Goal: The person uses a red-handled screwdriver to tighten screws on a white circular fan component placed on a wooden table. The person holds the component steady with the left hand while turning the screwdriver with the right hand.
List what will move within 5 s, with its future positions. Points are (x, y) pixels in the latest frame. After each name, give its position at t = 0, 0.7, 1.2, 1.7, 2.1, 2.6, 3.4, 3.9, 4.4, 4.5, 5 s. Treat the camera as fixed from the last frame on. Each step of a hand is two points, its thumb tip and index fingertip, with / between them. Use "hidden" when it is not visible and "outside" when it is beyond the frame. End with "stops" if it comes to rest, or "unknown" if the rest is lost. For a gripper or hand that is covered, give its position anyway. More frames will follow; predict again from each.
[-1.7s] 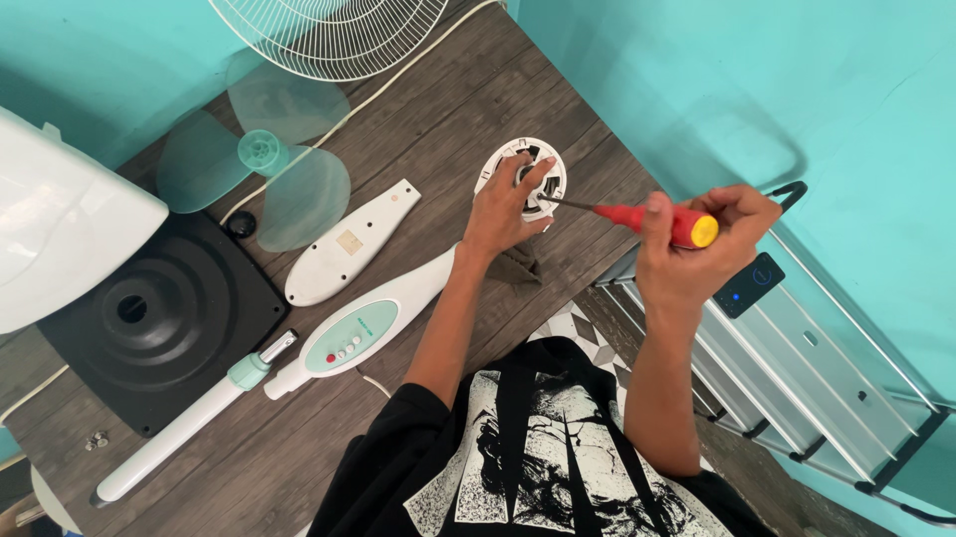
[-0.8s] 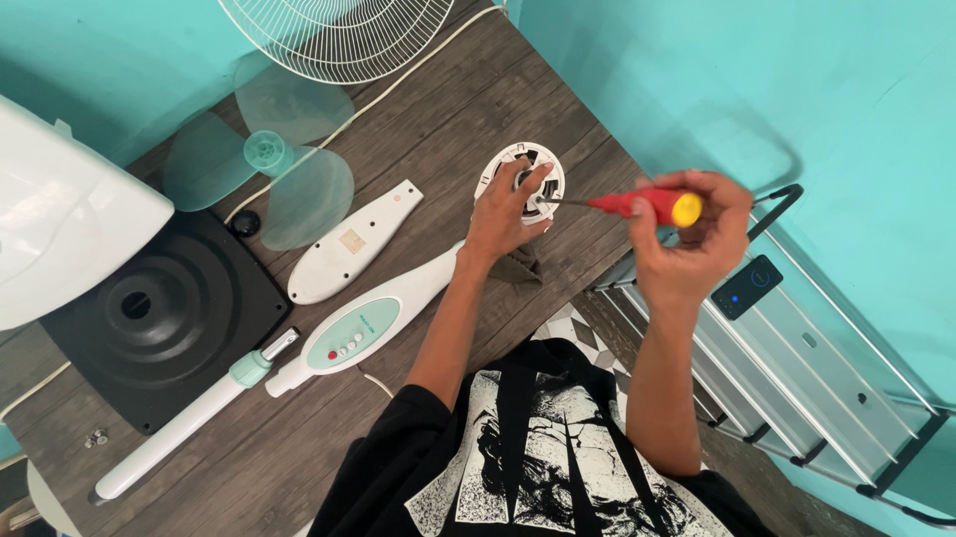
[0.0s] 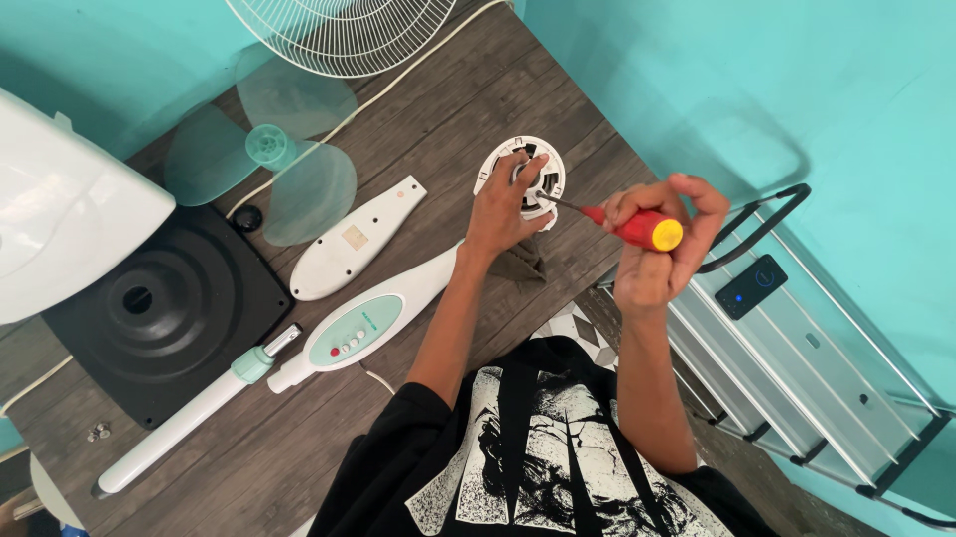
red screwdriver with yellow cap: (620, 222) (618, 220) (625, 237) (623, 200) (640, 228) (641, 212) (649, 212) (631, 222) (638, 231) (640, 228) (651, 236)
left hand: (549, 218)/(542, 156) (547, 219)/(537, 154) (548, 219)/(533, 156) (547, 218)/(540, 156) (548, 219)/(556, 164) stops
right hand: (651, 227)/(681, 180) (631, 201)/(689, 186) (623, 235)/(684, 176) (616, 213)/(689, 180) (622, 201)/(644, 189) (625, 209)/(671, 168) (653, 210)/(700, 185) (621, 211)/(674, 167) (643, 219)/(664, 185) (631, 232)/(673, 183) (666, 216)/(668, 222)

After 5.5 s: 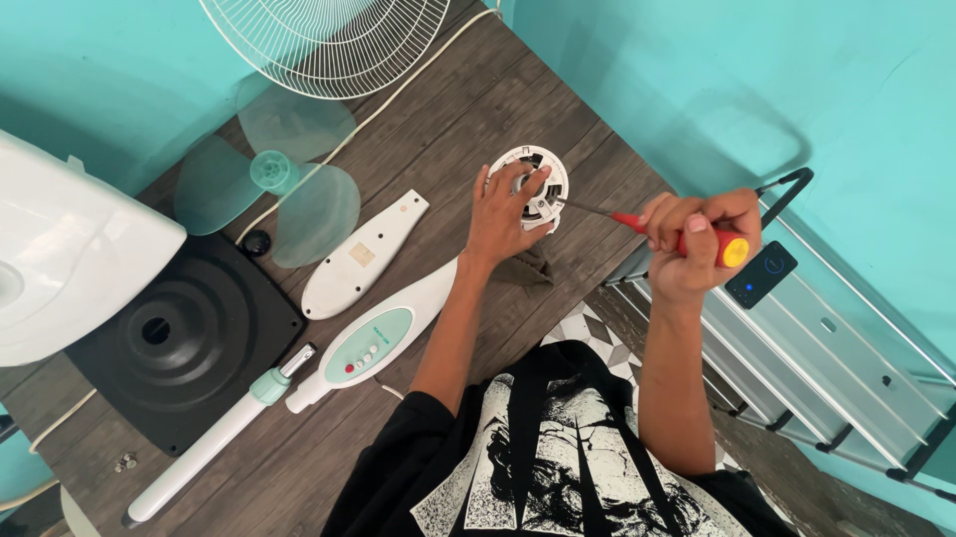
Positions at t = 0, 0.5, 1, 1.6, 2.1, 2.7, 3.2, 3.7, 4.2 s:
red screwdriver with yellow cap: (669, 233) (677, 223) (666, 225) (656, 232) (635, 232) (629, 235) (615, 220) (629, 244) (620, 213)
white circular fan motor housing: (527, 186) (528, 191) (527, 194) (531, 198) (531, 203) (532, 201) (534, 204) (529, 197) (523, 193)
left hand: (548, 227)/(547, 170) (548, 231)/(539, 167) (545, 234)/(538, 177) (545, 238)/(545, 185) (539, 245)/(545, 193) (538, 244)/(547, 193) (536, 241)/(551, 197) (538, 239)/(543, 187) (533, 233)/(534, 182)
right hand: (704, 213)/(707, 220) (725, 201)/(729, 211) (699, 204)/(707, 213) (671, 221)/(692, 215) (635, 219)/(654, 222) (610, 243)/(635, 235) (580, 218)/(607, 204) (603, 232)/(625, 232) (601, 221)/(646, 195)

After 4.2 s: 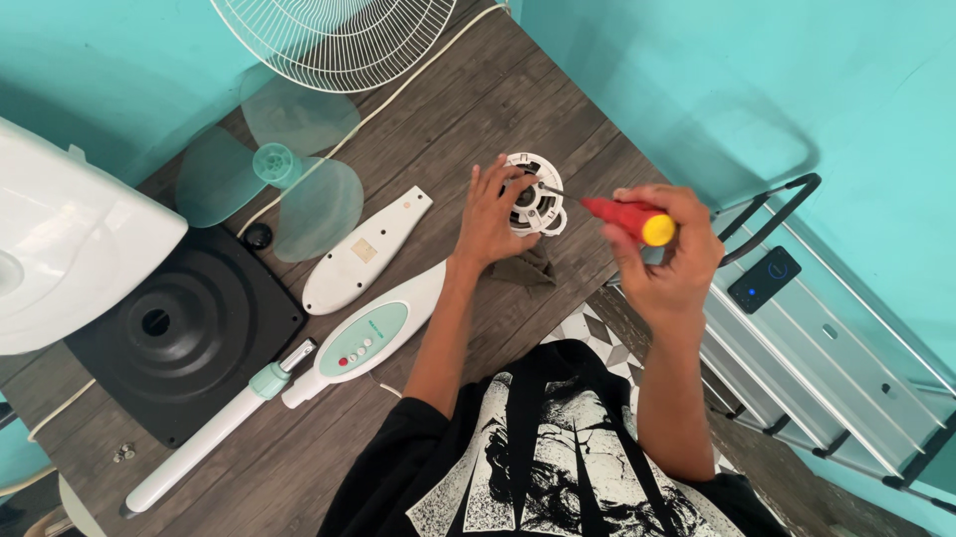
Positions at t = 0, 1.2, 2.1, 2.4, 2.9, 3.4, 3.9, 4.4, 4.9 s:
red screwdriver with yellow cap: (621, 216) (611, 247) (628, 224) (644, 246) (612, 221) (633, 236) (638, 247) (646, 240) (629, 215)
left hand: (533, 234)/(536, 182) (543, 241)/(550, 191) (539, 240)/(545, 190) (537, 238)/(543, 188) (539, 240)/(544, 190) (537, 238)/(542, 187) (538, 246)/(553, 196) (536, 241)/(549, 190) (536, 241)/(550, 187)
right hand: (602, 224)/(647, 199) (580, 249)/(607, 214) (632, 257)/(654, 184) (652, 255)/(643, 209) (606, 246)/(642, 208) (609, 213)/(657, 194) (619, 231)/(634, 203) (633, 235)/(659, 210) (614, 228)/(662, 185)

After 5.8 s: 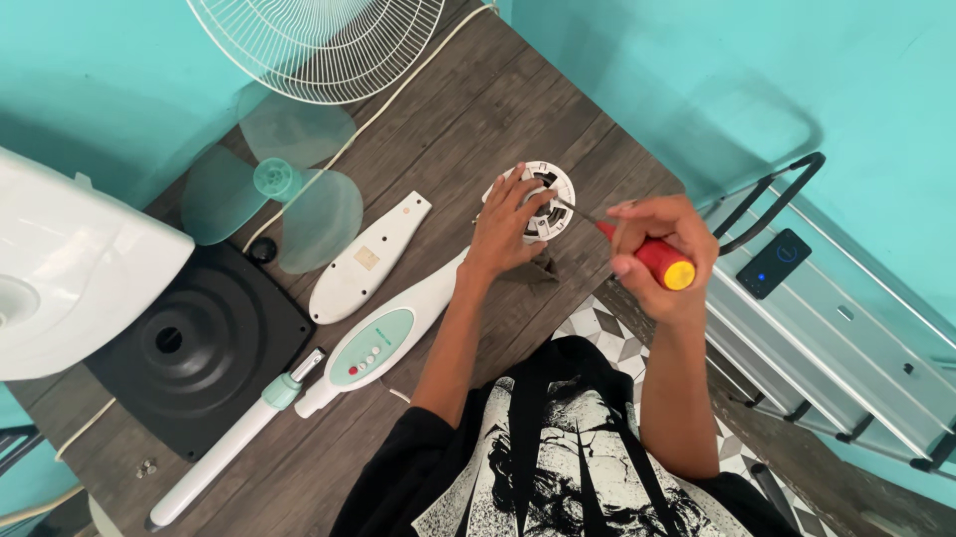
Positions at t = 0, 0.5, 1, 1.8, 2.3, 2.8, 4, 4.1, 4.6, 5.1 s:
red screwdriver with yellow cap: (639, 251) (643, 223) (630, 217) (642, 222) (650, 223) (649, 239) (641, 207) (652, 221) (643, 214) (667, 239)
right hand: (622, 240)/(632, 208) (631, 236)/(663, 187) (618, 223)/(675, 178) (634, 219)/(666, 179) (641, 203)/(672, 188) (644, 212)/(669, 188) (642, 220)/(704, 184) (652, 210)/(700, 177) (630, 223)/(679, 179) (678, 221)/(688, 218)

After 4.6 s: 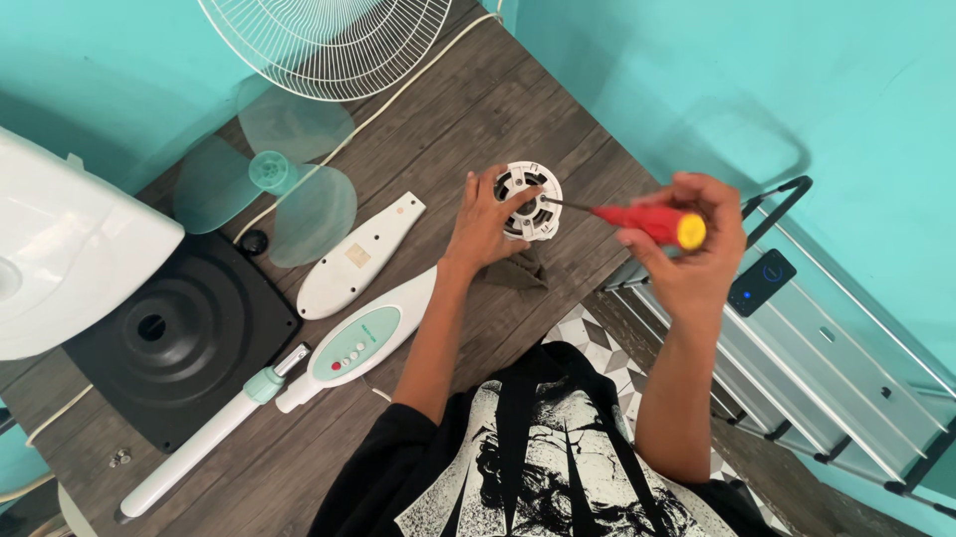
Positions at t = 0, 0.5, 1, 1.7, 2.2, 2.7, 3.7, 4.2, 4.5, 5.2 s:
red screwdriver with yellow cap: (636, 218) (659, 244) (674, 241) (664, 238) (650, 239) (641, 244) (613, 259) (607, 254) (599, 249) (629, 236)
white circular fan motor housing: (524, 200) (525, 203) (527, 205) (529, 209) (532, 211) (533, 210) (531, 212) (540, 217) (539, 215) (538, 205)
left hand: (525, 249)/(538, 191) (523, 252)/(541, 196) (526, 254)/(535, 191) (526, 257)/(517, 187) (528, 260)/(521, 189) (528, 259)/(523, 187) (524, 260)/(523, 188) (525, 262)/(537, 196) (525, 257)/(535, 195) (529, 255)/(531, 182)
right hand: (623, 226)/(672, 184) (670, 225)/(679, 223) (708, 227)/(722, 228) (692, 220)/(704, 224) (673, 221)/(683, 222) (649, 231)/(660, 230) (598, 271)/(609, 261) (585, 275)/(591, 236) (576, 258)/(619, 225) (625, 233)/(628, 235)

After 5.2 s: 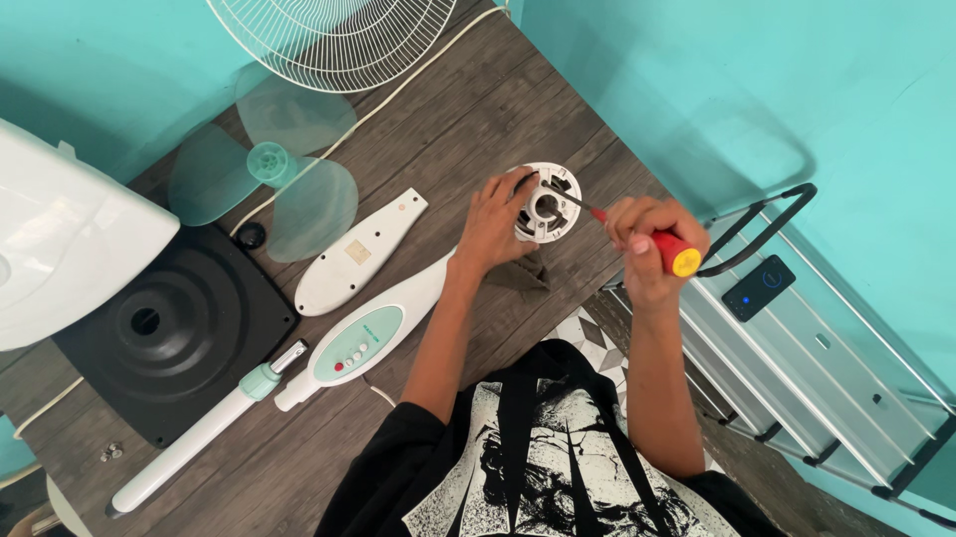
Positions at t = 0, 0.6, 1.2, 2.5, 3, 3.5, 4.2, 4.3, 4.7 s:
red screwdriver with yellow cap: (641, 239) (636, 229) (628, 225) (614, 215) (617, 216) (629, 212) (586, 233) (582, 233) (620, 215)
left hand: (531, 253)/(536, 180) (528, 255)/(532, 180) (527, 254)/(531, 178) (543, 236)/(524, 167) (540, 238)/(526, 169) stops
right hand: (637, 236)/(639, 237) (630, 226)/(635, 236) (616, 223)/(623, 232) (593, 202)/(599, 215) (599, 205)/(606, 219) (606, 207)/(615, 219) (564, 256)/(582, 246) (560, 251)/(575, 238) (604, 224)/(644, 198)

